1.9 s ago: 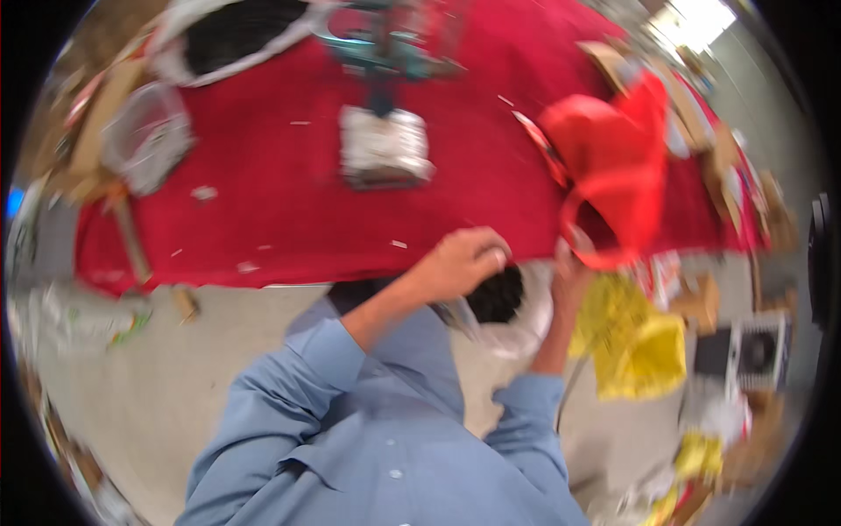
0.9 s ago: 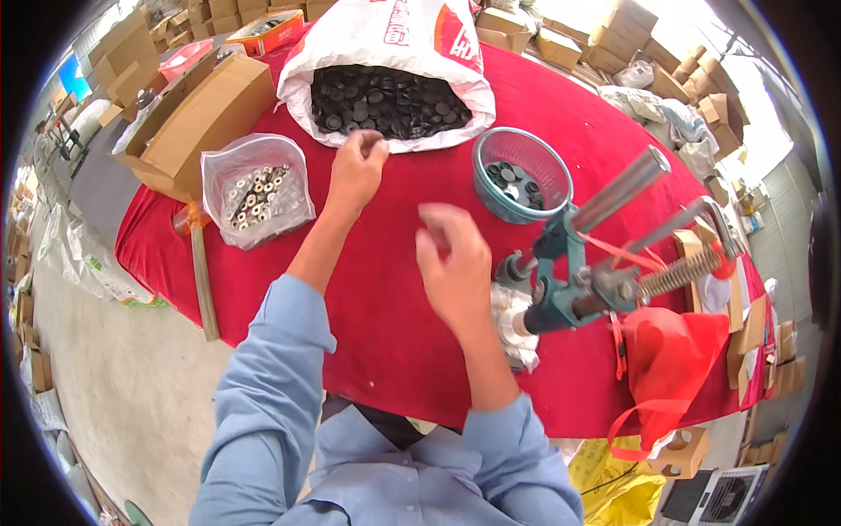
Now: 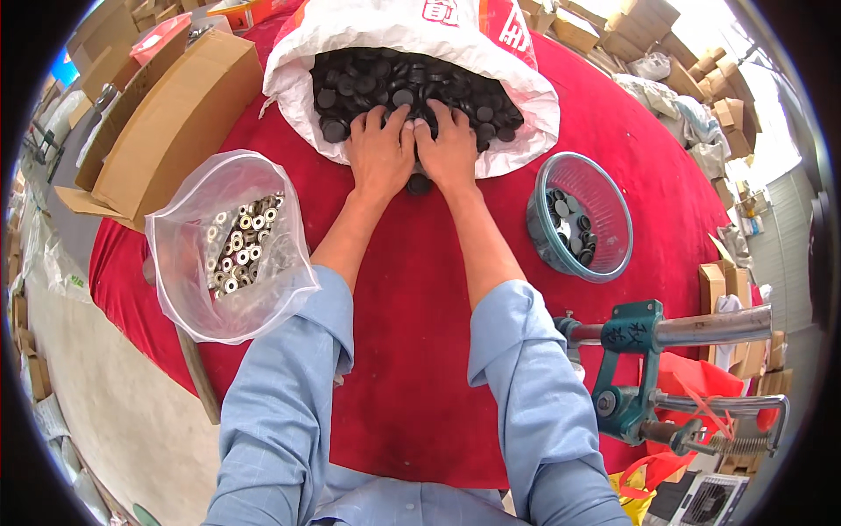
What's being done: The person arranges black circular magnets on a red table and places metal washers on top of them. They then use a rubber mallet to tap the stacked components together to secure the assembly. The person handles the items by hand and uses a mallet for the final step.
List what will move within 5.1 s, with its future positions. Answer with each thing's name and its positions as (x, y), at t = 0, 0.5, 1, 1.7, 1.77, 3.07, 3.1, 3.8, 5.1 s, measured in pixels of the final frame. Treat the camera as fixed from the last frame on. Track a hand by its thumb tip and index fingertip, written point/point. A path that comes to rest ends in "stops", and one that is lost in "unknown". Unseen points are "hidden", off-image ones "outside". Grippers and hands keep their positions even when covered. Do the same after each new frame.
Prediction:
handful of black discs: (415, 131) (413, 194) (418, 288) (407, 330) (407, 330) (407, 330) (407, 330) (416, 325) (415, 330)
left hand: (408, 127)/(401, 106) (400, 169)/(399, 157) (411, 266)/(409, 258) (387, 160)/(387, 137) (391, 170)/(394, 145) (412, 199)/(409, 166) (414, 201)/(411, 169) (420, 345)/(431, 303) (398, 378)/(390, 324)
right hand: (416, 126)/(432, 102) (406, 189)/(416, 160) (422, 291)/(429, 258) (411, 159)/(420, 127) (408, 165)/(413, 133) (449, 356)/(479, 324) (450, 357)/(480, 325) (444, 360)/(474, 320) (426, 391)/(440, 350)

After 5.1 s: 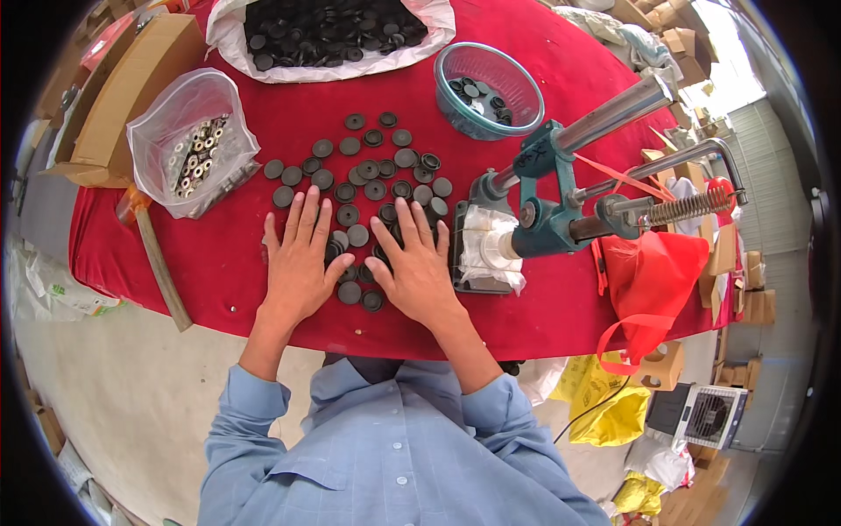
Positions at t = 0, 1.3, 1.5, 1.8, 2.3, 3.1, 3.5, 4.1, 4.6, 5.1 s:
teal metal hand press: (545, 197) (569, 210) (598, 218) (606, 227) stops
black round disc: hidden hidden hidden hidden hidden hidden (291, 249) (257, 265) (269, 274) (269, 274)
black round disc: hidden (435, 240) (435, 240) (435, 240) (435, 240) (436, 240) (464, 251) (474, 255) stops
black round disc: hidden hidden hidden hidden hidden hidden hidden (407, 257) (412, 259) (440, 248)
left hand: (343, 257)/(328, 202) (331, 251)/(318, 210) (332, 255)/(322, 215) (395, 264)/(396, 239) (400, 252)/(398, 238) (362, 194)/(369, 205) (247, 215)/(276, 222) (267, 249)/(266, 247) (359, 313)/(360, 289) (350, 312)/(349, 298)
right hand: (371, 265)/(377, 221) (528, 240)/(554, 202) (559, 247)/(584, 214) (566, 256)/(592, 226) (478, 247)/(488, 224) (444, 251)/(442, 228) (461, 259)/(461, 239) (408, 263)/(408, 243) (410, 266)/(404, 247) (398, 306)/(394, 285)

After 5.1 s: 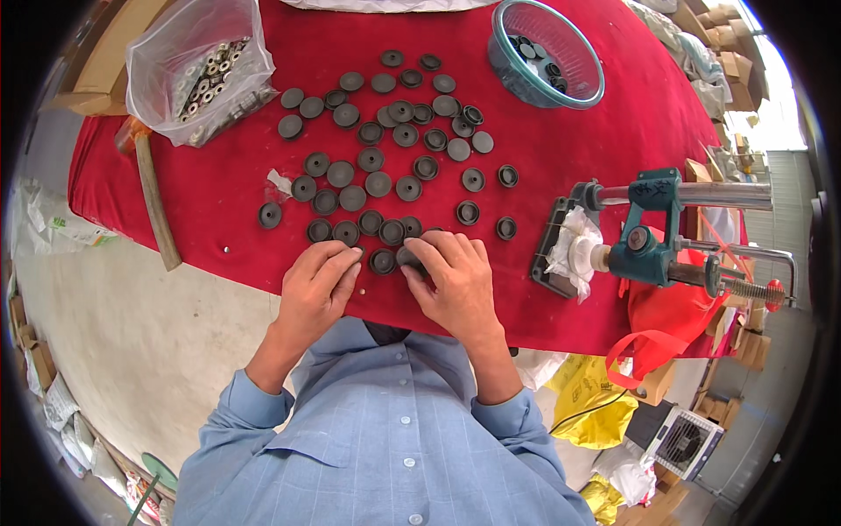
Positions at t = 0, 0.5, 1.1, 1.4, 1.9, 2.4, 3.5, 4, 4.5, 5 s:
black round disc: (410, 256) (444, 287) stops
left hand: (356, 267)/(357, 252) (353, 259)/(358, 247) (395, 284)/(401, 255) (368, 246)/(375, 215) (367, 226)/(362, 211) (336, 195)/(338, 158) (253, 222)/(256, 197) (284, 234)/(287, 201) (310, 241)/(316, 211) (290, 144)/(290, 114)
right hand: (411, 269)/(410, 245) (478, 279)/(484, 262) (438, 262)/(442, 240) (441, 232)/(444, 201) (417, 220)/(414, 187) (411, 214)/(413, 202) (347, 183)/(320, 151) (460, 172)/(462, 144) (448, 175)/(456, 153) (468, 159)/(477, 150)

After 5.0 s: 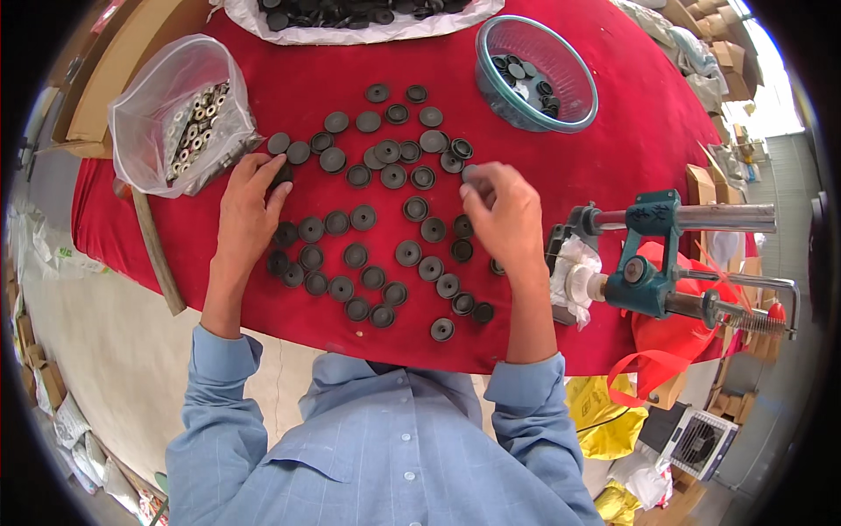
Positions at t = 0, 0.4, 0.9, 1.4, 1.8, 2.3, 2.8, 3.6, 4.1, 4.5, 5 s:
black round disc: (281, 174) (293, 187) (293, 187) (293, 187) (293, 187) (293, 187) (293, 187) (293, 187) hidden hidden hidden
left hand: (283, 187)/(281, 156) (282, 194)/(269, 171) (256, 209)/(236, 193) (270, 168)/(268, 140) (281, 154)/(284, 135) (274, 136)/(276, 123) (297, 164)/(300, 137) (293, 151)/(298, 140) (337, 137)/(343, 109) (339, 116)/(341, 104) (341, 176)/(348, 146)
right hand: (461, 194)/(470, 183) (463, 158)/(468, 135) (454, 182)/(462, 151) (492, 187)/(493, 176) (449, 161)/(456, 137) (455, 142)/(459, 125) (439, 124)/(451, 106) (416, 124)/(410, 100) (371, 117)/(368, 108) (390, 159)/(382, 134) (468, 175)/(467, 160)

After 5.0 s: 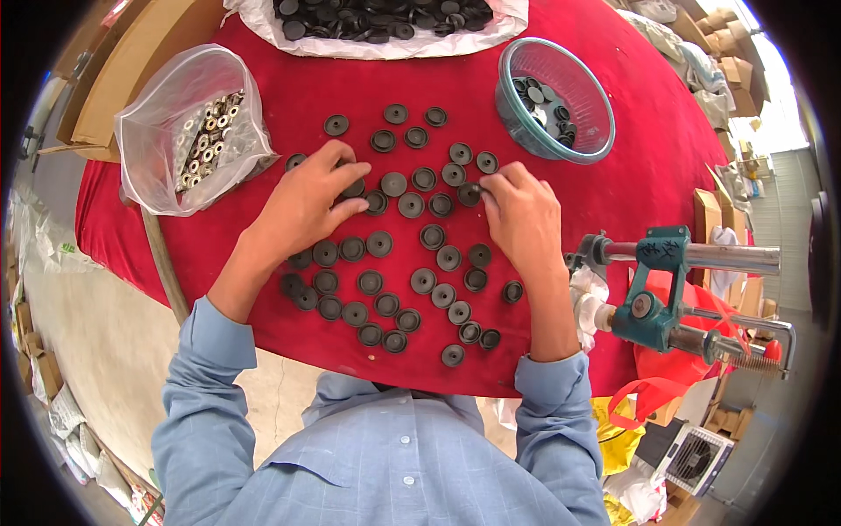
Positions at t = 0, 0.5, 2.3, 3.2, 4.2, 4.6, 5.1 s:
small stack of black discs: hidden hidden hidden hidden hidden (489, 339) (514, 292)
left hand: (355, 198)/(362, 167) (335, 211)/(334, 180) (335, 148)/(339, 106) (319, 210)/(328, 161) (281, 292)/(268, 264) (334, 345)/(326, 329) (366, 341)/(369, 315)
right hand: (483, 201)/(482, 186) (413, 194)/(407, 169) (467, 134)/(461, 111) (510, 196)/(504, 172) (531, 292)/(538, 267) (481, 345)/(496, 324) (510, 294)/(520, 275)

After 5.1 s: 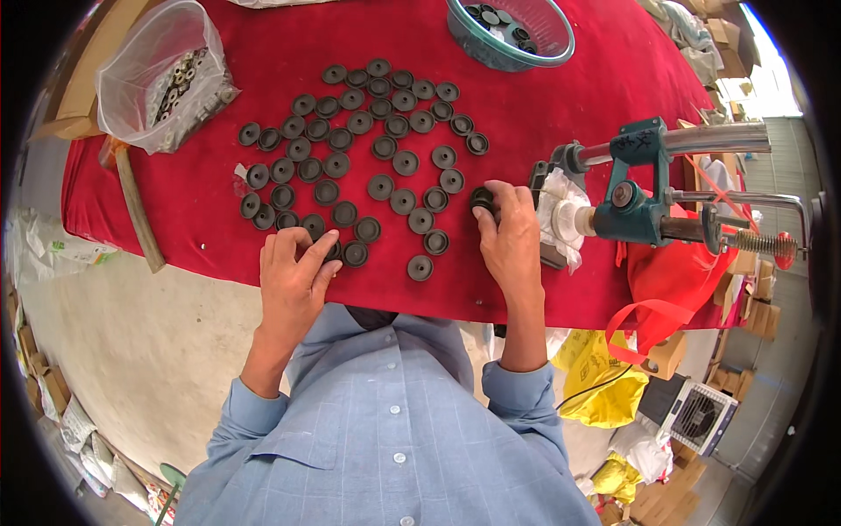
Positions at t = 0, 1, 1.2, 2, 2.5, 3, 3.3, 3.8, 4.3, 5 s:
small stack of black discs: (485, 206) (456, 249) (463, 227) (412, 236) (371, 243) (416, 181) (538, 14) hidden hidden hidden
small stack of black discs: hidden (348, 258) (339, 267) (348, 248) (317, 199) (328, 198) (305, 186) (199, 217) (220, 202) (238, 221)
left hand: (332, 268)/(331, 235) (360, 268)/(347, 244) (355, 269)/(346, 239) (351, 255)/(349, 231) (322, 205)/(312, 183) (334, 211)/(325, 181) (308, 192)/(308, 167) (173, 183)/(188, 194) (240, 186)/(235, 179) (258, 217)/(252, 202)
right hand: (481, 209)/(490, 187) (438, 250)/(446, 227) (449, 228)/(445, 197) (409, 242)/(406, 207) (376, 257)/(375, 225) (422, 183)/(412, 154) (537, 16)/outside (389, 83)/(383, 69) (272, 141)/(276, 124) (302, 208)/(288, 189)

